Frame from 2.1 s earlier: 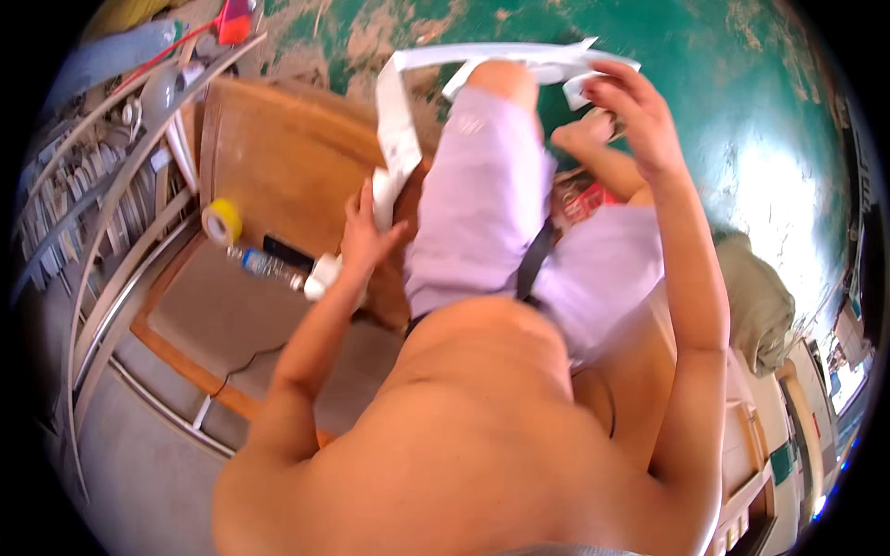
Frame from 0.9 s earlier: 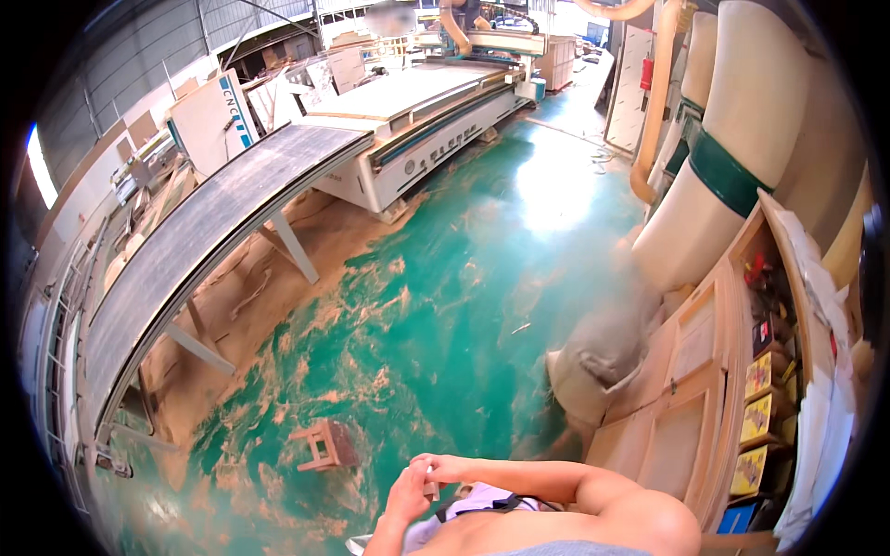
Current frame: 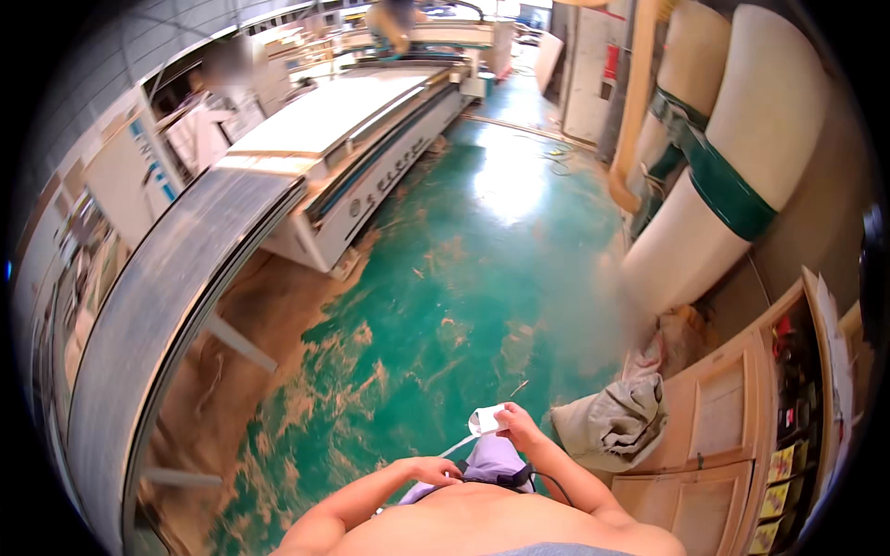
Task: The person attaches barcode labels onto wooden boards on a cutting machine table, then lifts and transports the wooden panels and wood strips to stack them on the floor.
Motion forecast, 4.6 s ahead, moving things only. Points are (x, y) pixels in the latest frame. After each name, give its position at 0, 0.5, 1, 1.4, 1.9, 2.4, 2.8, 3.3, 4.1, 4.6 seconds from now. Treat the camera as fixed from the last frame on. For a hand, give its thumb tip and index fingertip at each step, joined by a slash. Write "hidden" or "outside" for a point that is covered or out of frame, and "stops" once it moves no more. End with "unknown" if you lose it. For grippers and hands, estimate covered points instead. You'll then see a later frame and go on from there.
white barcode label roll with trailing backing paper: (487, 420) (463, 291) (416, 224) (415, 193) (399, 144) (394, 125) (382, 132) (390, 114) (389, 124) (389, 131)
left hand: (460, 484)/(461, 478) (438, 352)/(443, 358) (413, 263)/(419, 262) (401, 230)/(412, 238) (400, 149)/(408, 158) (393, 123)/(391, 125) (381, 133)/(378, 133) (393, 112)/(389, 109) (384, 123)/(381, 130) (389, 129)/(385, 135)
right hand: (495, 414)/(493, 409) (469, 284)/(465, 286) (418, 212)/(418, 215) (416, 181)/(416, 184) (403, 139)/(401, 138) (394, 122)/(393, 126) (387, 128)/(379, 127) (382, 115)/(382, 121) (386, 120)/(380, 123) (382, 129)/(372, 134)

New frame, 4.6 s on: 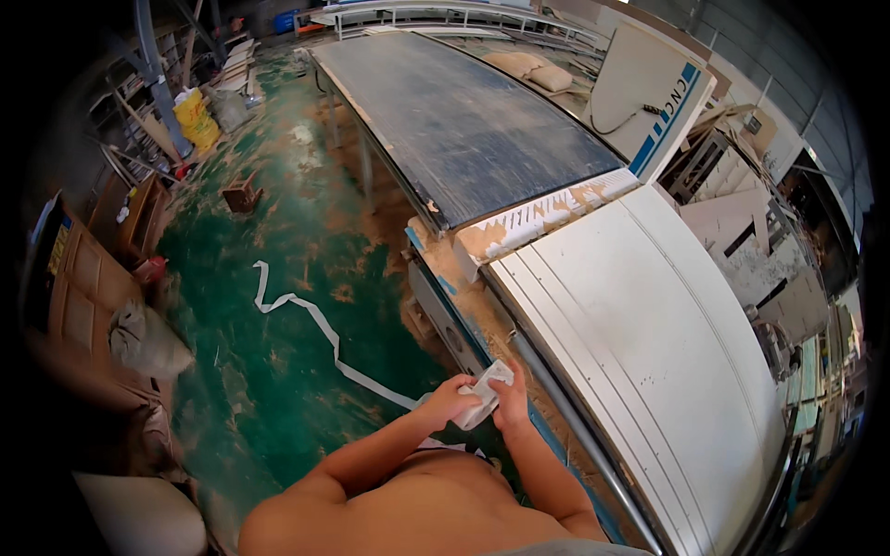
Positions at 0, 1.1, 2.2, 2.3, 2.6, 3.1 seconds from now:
white barcode label roll with trailing backing paper: (481, 396) (523, 397) (551, 425) (553, 424) (572, 421) (545, 412)
small white barcode sticker: hidden (552, 341) (625, 421) stops
small white barcode sticker: hidden hidden hidden hidden (593, 401) (641, 395)
left hand: (479, 395)/(477, 383) (522, 402)/(523, 394) (558, 414)/(562, 411) (561, 413)/(565, 410) (573, 418)/(574, 415) (551, 400)/(552, 403)
right hand: (494, 381)/(506, 359) (547, 343)/(546, 326) (606, 421)/(614, 416) (598, 422)/(606, 417) (597, 410)/(602, 399) (639, 390)/(637, 391)

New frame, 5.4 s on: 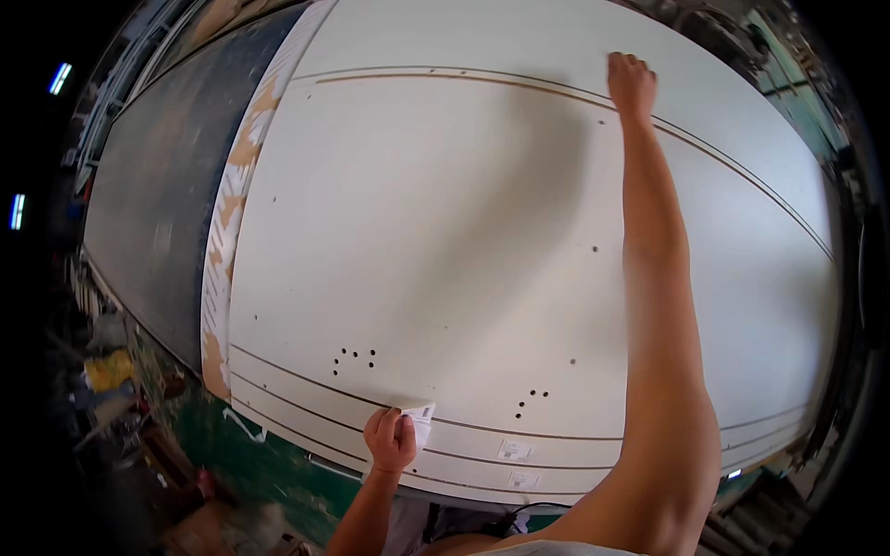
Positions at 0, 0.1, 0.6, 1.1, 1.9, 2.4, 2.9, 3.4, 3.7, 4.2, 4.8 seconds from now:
white barcode label roll with trailing backing paper: (419, 424) (419, 428) (416, 412) (375, 481) (376, 466) (369, 464) (312, 462) (269, 446) (284, 468) outside outside
left hand: (405, 418)/(400, 411) (407, 421)/(402, 414) (405, 408)/(404, 401) (364, 474)/(375, 465) (361, 463)/(360, 451) (353, 460)/(353, 450) (290, 457)/(253, 436) (244, 436)/(219, 414) (257, 454)/(241, 434) outside outside
right hand: (605, 65)/(609, 68) (565, 75)/(581, 67) (459, 280)/(471, 231) (364, 476)/(366, 446) (443, 500)/(435, 490) (489, 524)/(482, 517) (504, 527)/(490, 521) unknown

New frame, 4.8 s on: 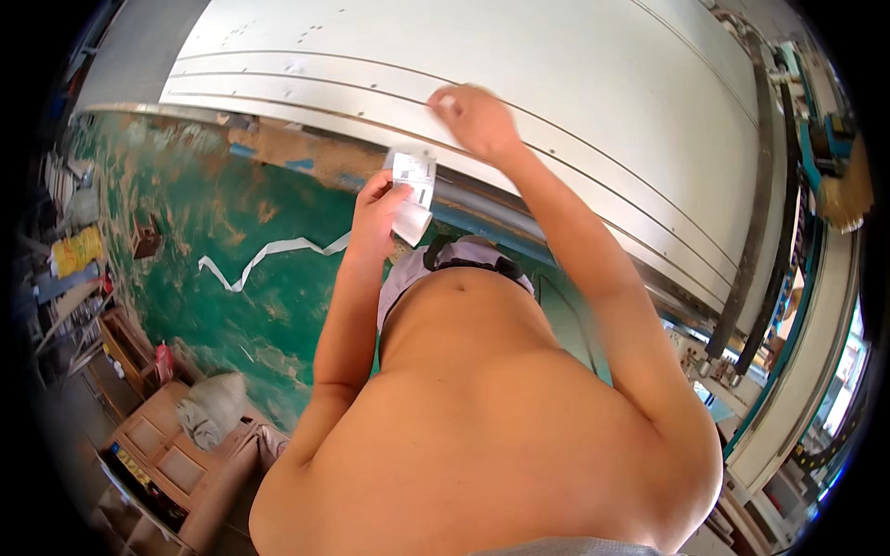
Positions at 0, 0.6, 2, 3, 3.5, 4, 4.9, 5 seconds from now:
white barcode label roll with trailing backing paper: (410, 197) (496, 254) (244, 329) (119, 372) (106, 352) (106, 379) (91, 353) (95, 360)
left hand: (407, 190)/(412, 176) (460, 253)/(464, 230) (244, 369)/(207, 369) (128, 388)/(121, 392) (103, 369)/(102, 372) (100, 392)/(102, 395) (90, 362)/(91, 361) (96, 365)/(98, 365)
right hand: (430, 119)/(436, 114) (638, 116)/(626, 109) (223, 343)/(223, 342) (93, 332)/(95, 333) (76, 318)/(78, 319) (70, 359)/(72, 360) (71, 329)/(72, 331) (74, 328)/(77, 329)

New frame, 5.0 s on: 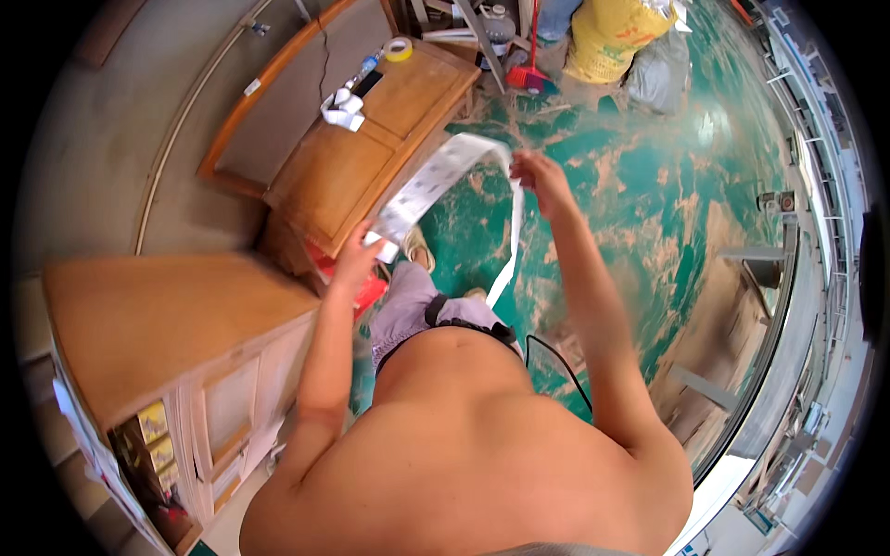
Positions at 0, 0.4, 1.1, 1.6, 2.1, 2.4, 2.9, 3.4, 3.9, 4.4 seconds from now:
white barcode label roll with trailing backing paper: (396, 222) (329, 174) hidden hidden hidden hidden hidden (349, 158) stops
long narrow white wood strip: (647, 515) (647, 515) (647, 515) (647, 515) (647, 515) (647, 515) (647, 515) (726, 442) stops
left hand: (382, 241)/(376, 221) (374, 141)/(374, 136) (572, 118)/(570, 118) (680, 154)/(681, 156) (747, 268)/(746, 272) (759, 298)/(758, 300) (767, 339)/(766, 338) (764, 336)/(758, 332) (779, 306)/(776, 299) (769, 325)/(774, 322)
right hand: (526, 155)/(516, 158) (568, 245)/(568, 246) (614, 272)/(611, 275) (642, 300)/(635, 301) (658, 293)/(651, 295) (663, 337)/(657, 340) (722, 380)/(717, 383) (731, 418)/(727, 423) (725, 430)/(728, 430) (726, 418)/(734, 419)

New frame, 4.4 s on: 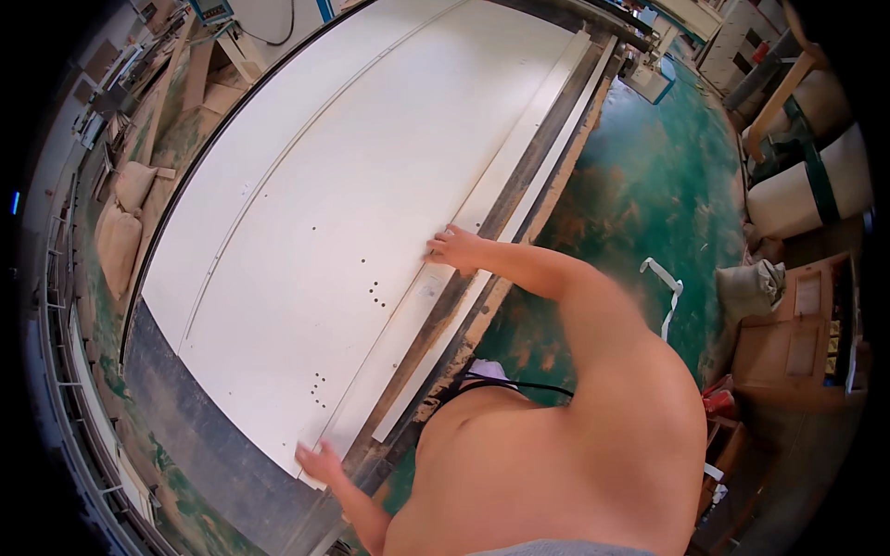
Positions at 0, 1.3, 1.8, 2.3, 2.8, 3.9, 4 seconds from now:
long narrow white wood strip: (466, 227) (413, 374) (362, 527) outside outside outside outside
long narrow white wood strip: (458, 221) (427, 320) (366, 444) (307, 555) outside outside outside
small white barcode sticker: (432, 286) (405, 386) (344, 541) outside outside outside outside
left hand: (325, 441)/(301, 443) (356, 481)/(337, 471) outside outside outside outside outside
right hand: (459, 270)/(424, 256) (394, 311)/(353, 318) (368, 478)/(336, 471) outside outside outside outside

